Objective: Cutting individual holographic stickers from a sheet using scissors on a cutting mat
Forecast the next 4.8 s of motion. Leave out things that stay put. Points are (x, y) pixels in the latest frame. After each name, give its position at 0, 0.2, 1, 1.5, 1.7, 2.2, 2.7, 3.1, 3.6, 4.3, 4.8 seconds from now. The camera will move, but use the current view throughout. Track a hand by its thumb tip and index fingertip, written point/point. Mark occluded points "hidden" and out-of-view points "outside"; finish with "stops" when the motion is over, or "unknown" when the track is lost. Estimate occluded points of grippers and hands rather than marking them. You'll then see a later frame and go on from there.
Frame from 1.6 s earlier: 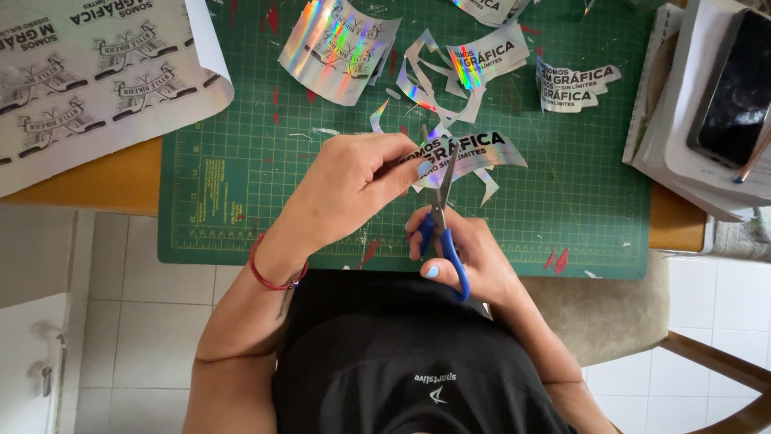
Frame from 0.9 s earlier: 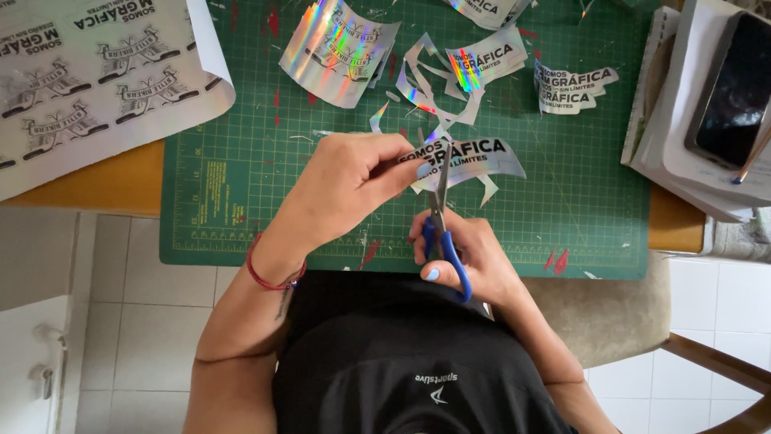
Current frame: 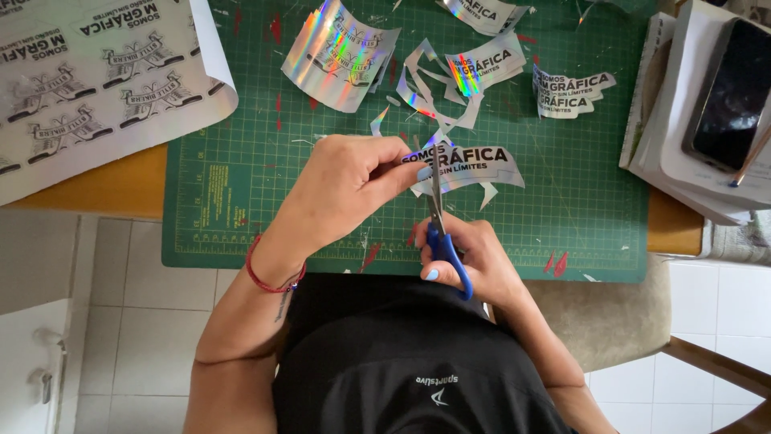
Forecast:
blue-handled scissors: (437, 225) (437, 225) (461, 219) (461, 216) (460, 214) (457, 215) (447, 221) (445, 220) (445, 221) stops
holographic Somos M Gráfica sticker: (458, 163) (458, 162) (451, 159) (454, 156) (454, 155) (451, 159) (432, 167) (430, 167) (429, 167) (432, 185) (431, 184)
left hand: (424, 167)/(402, 190) (424, 167)/(402, 190) (425, 190)/(418, 210) (440, 189)/(434, 214) (440, 186)/(433, 211) (443, 191)/(429, 215) (423, 152)/(412, 184) (422, 150)/(410, 182) (421, 153)/(412, 184) (425, 171)/(416, 199) (420, 170)/(409, 202)
right hand: (418, 274)/(417, 245) (418, 273)/(417, 246) (457, 277)/(423, 240) (439, 273)/(428, 240) (434, 266)/(425, 235) (431, 265)/(428, 241) (427, 272)/(423, 245) (425, 269)/(424, 247) (422, 267)/(423, 250) (423, 270)/(422, 257) (432, 269)/(424, 258)

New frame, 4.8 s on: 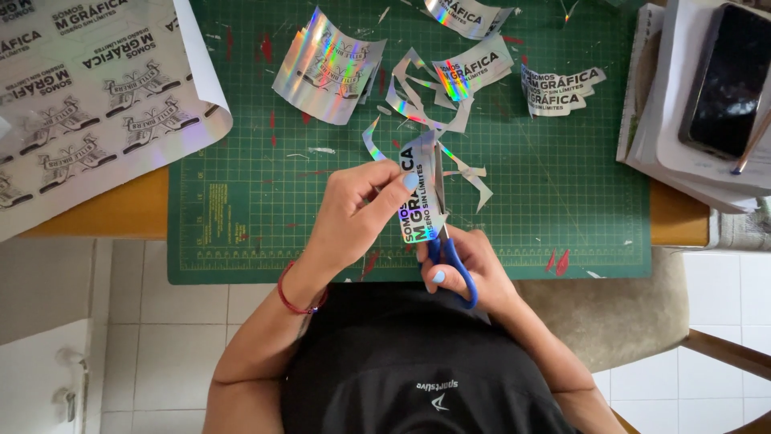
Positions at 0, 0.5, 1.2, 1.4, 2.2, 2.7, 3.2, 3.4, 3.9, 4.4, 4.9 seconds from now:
holographic Somos M Gráfica sticker: (420, 192) (415, 204) (418, 203) (419, 202) (417, 202) (422, 208) (415, 198) (426, 213) (406, 191) (413, 187) (412, 187)
left hand: (409, 179)/(400, 210) (411, 173)/(405, 198) (412, 177)/(408, 198) (413, 176)/(409, 198) (413, 175)/(407, 200) (419, 181)/(411, 204) (405, 172)/(398, 191) (419, 188)/(413, 202) (397, 163)/(391, 171) (408, 180)/(411, 185) (412, 179)/(402, 195)
right hand: (426, 275)/(420, 264) (414, 286)/(420, 264) (416, 280)/(423, 264) (416, 279)/(422, 263) (419, 273)/(424, 264) (416, 274)/(422, 259) (413, 275)/(419, 258) (422, 269)/(429, 256) (411, 278)/(413, 257) (416, 273)/(415, 251) (416, 282)/(410, 254)

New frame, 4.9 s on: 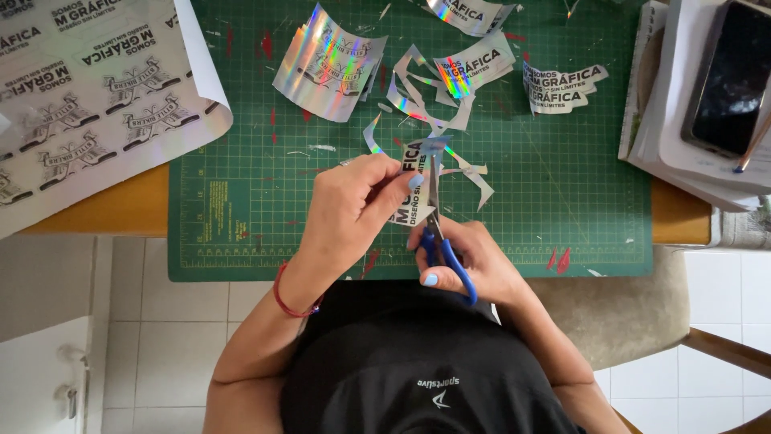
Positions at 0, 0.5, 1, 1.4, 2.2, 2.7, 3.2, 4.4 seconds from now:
left hand: (413, 176)/(403, 193) (413, 189)/(408, 194) (414, 188)/(403, 197) (412, 191)/(407, 198) (416, 190)/(415, 194) (415, 191)/(414, 194) (415, 192)/(413, 197) (411, 182)/(408, 203)
right hand: (417, 280)/(411, 252) (418, 271)/(414, 248) (418, 272)/(415, 247) (415, 273)/(414, 249) (415, 266)/(417, 250) stops

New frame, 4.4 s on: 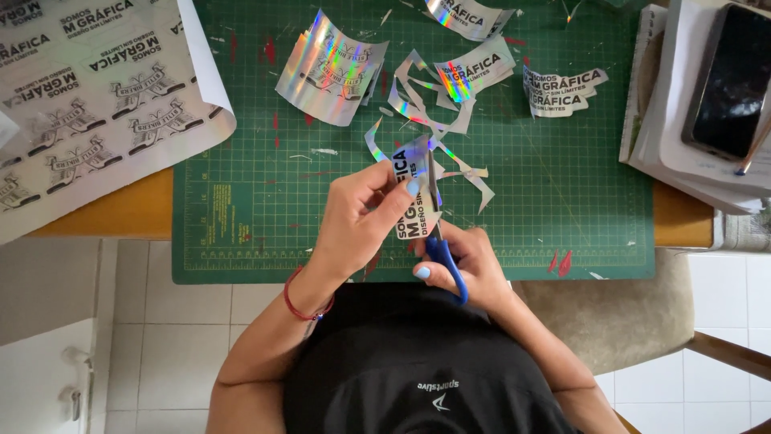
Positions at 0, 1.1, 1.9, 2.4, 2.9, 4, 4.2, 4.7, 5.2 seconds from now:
holographic Somos M Gráfica sticker: (414, 190) (423, 200) (424, 200) (427, 203) (423, 218) (415, 221) (409, 223) (397, 226) (390, 222)
left hand: (411, 186)/(408, 206) (415, 199)/(414, 214) (428, 198)/(431, 213) (418, 184)/(418, 207) (419, 189)/(419, 204) (416, 191)/(411, 212) (411, 192)/(407, 212) (410, 194)/(402, 213) (412, 196)/(397, 213)

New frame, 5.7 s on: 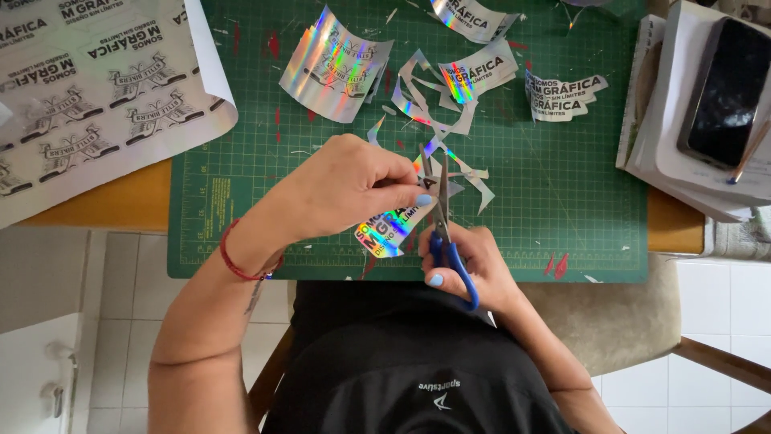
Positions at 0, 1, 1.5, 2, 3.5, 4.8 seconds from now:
blue-handled scissors: (442, 231) (439, 232) (463, 226) (467, 227) (467, 226) (454, 226)
holographic Somos M Gráfica sticker: (395, 219) (384, 212) (433, 233) (443, 233) (442, 234) (428, 241)
left hand: (418, 194)/(402, 213) (412, 191)/(394, 210) (443, 202)/(442, 223) (455, 199)/(433, 236) (451, 205)/(422, 242) (442, 195)/(439, 212)
right hand: (423, 279)/(419, 257) (429, 281)/(430, 266) (443, 267)/(437, 250) (437, 263)/(436, 245) (434, 273)/(433, 248) (431, 265)/(437, 254)

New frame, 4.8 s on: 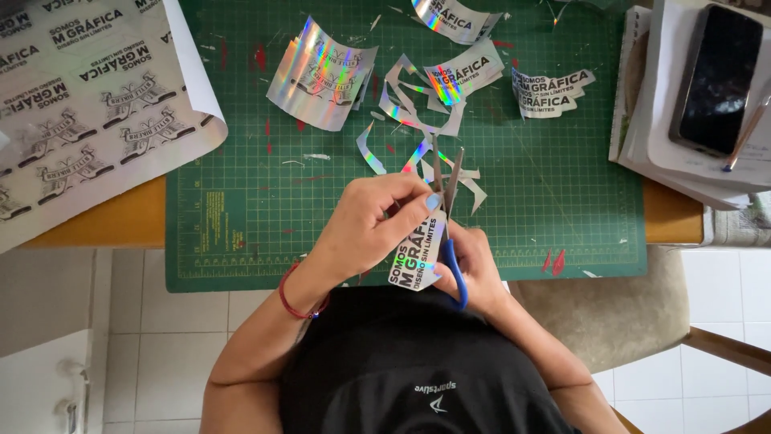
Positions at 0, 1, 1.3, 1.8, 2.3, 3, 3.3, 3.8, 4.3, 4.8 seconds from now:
holographic Somos M Gráfica sticker: (418, 246) (387, 232) (371, 226) (367, 220) (366, 220) (402, 178) (380, 191) stops
left hand: (429, 200)/(427, 217) (416, 198)/(412, 212) (405, 199)/(394, 216) (402, 197)/(381, 215) (404, 200)/(379, 214) (413, 275)/(419, 206) (416, 186)/(415, 189) (405, 190)/(407, 204) stops
right hand: (423, 269)/(431, 257) (418, 270)/(417, 257) (419, 279)/(420, 263) (421, 280)/(422, 265) (423, 283)/(423, 266) (428, 255)/(423, 244) (412, 266)/(412, 251) (410, 275)/(408, 252) (413, 271)/(414, 252) (416, 269)/(417, 258)

